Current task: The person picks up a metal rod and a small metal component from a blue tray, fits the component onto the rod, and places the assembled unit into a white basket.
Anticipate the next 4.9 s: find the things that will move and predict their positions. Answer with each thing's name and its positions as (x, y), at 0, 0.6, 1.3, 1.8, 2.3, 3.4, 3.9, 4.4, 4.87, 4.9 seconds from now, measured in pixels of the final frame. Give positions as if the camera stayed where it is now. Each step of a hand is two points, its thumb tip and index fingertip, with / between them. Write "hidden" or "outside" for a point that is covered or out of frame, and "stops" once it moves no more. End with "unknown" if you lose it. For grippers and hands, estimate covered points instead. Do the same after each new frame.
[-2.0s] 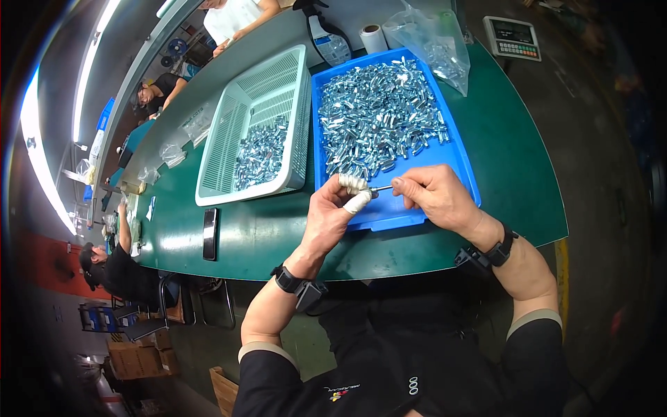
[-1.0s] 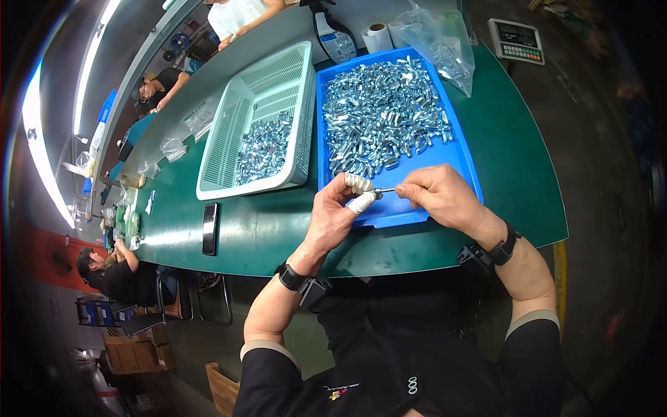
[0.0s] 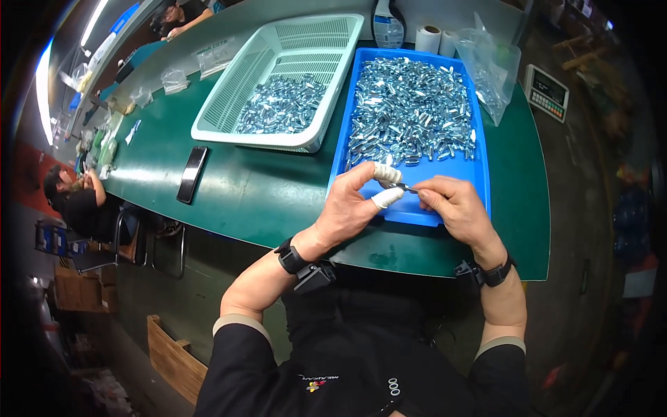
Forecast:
thin metal rod: (414, 191) (431, 205) (421, 195) (413, 192) (412, 187) (410, 190) (411, 193) (435, 150) (424, 155) (423, 156)
small silver metal component: (400, 187) (416, 202) (410, 192) (396, 179) hidden hidden hidden hidden hidden hidden
left hand: (399, 195)/(393, 182) (427, 216)/(418, 199) (419, 200)/(408, 191) (399, 184)/(391, 178) (362, 164)/(369, 150) (393, 189)/(393, 183) (396, 195)/(398, 187) (367, 145)/(373, 126) (398, 166)/(400, 159) (397, 168)/(399, 161)
right hand: (423, 192)/(416, 189) (421, 202)/(414, 197) (421, 198)/(416, 191) (417, 200)/(416, 196) (419, 196)/(417, 193) (418, 195)/(415, 196) (417, 192)/(414, 196) (445, 162)/(440, 163) (437, 165)/(433, 166) (437, 166)/(432, 168)

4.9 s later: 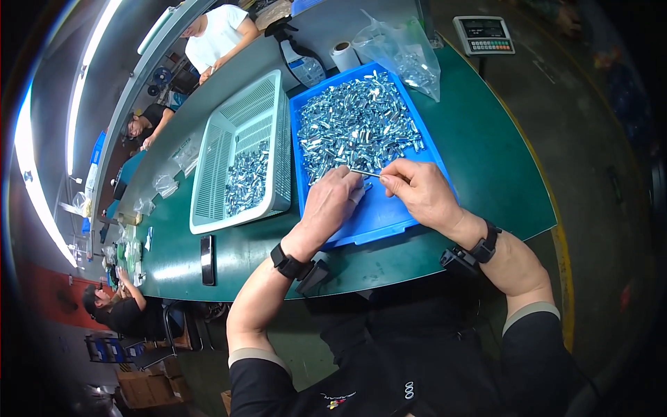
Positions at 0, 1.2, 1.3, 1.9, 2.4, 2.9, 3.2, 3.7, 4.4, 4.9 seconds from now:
thin metal rod: (369, 174) (363, 198) (363, 196) (370, 202) (366, 182) (372, 181) (373, 186) (381, 192) (387, 196) (382, 193)
small silver metal component: hidden (340, 190) (339, 190) (363, 203) hidden hidden hidden hidden hidden hidden
small silver metal component: hidden hidden hidden hidden hidden (358, 187) (353, 189) (367, 196) stops
left hand: (359, 192)/(358, 185) (339, 190)/(341, 180) (337, 190)/(339, 181) (364, 210)/(359, 202) (280, 183)/(272, 173) (361, 196)/(354, 189) (351, 197)/(347, 189) (368, 203)/(364, 193) stops
right hand: (384, 177)/(384, 179) (377, 197)/(377, 198) (377, 197)/(378, 198) (377, 199)/(379, 205) (380, 181)/(382, 187) (387, 179)/(390, 182) (386, 184)/(389, 186) (389, 181)/(386, 185) (392, 186)/(393, 195) (389, 187)/(393, 194)

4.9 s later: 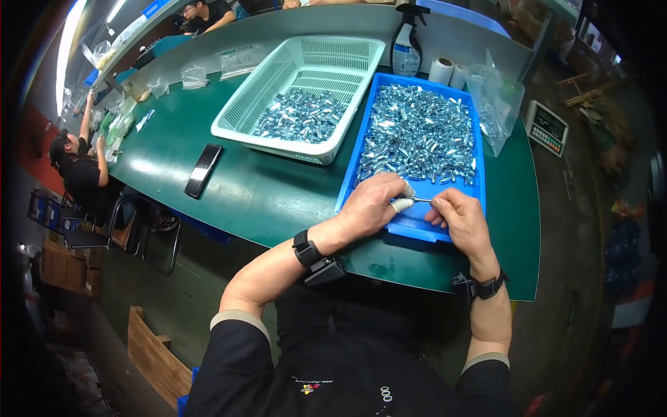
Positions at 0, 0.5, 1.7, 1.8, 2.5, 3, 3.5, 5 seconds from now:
thin metal rod: (424, 200) (417, 195) (423, 197) (423, 199) (426, 186) (417, 195) (417, 197) (428, 200)
small silver metal component: (412, 198) (396, 190) hidden hidden hidden hidden hidden hidden
small silver metal component: hidden hidden hidden hidden hidden hidden (396, 188) (418, 200)
left hand: (407, 204)/(406, 195) (392, 195)/(393, 186) (405, 201)/(409, 192) (406, 203)/(410, 193) (352, 133)/(357, 120) (381, 190)/(384, 182) (394, 189)/(395, 184) (418, 209)/(415, 201)
right hand: (435, 199)/(431, 207) (433, 193)/(430, 209) (432, 193)/(429, 208) (431, 192)/(428, 211) (442, 184)/(435, 204) (430, 193)/(429, 211) (431, 192)/(427, 203) (434, 197)/(434, 203)

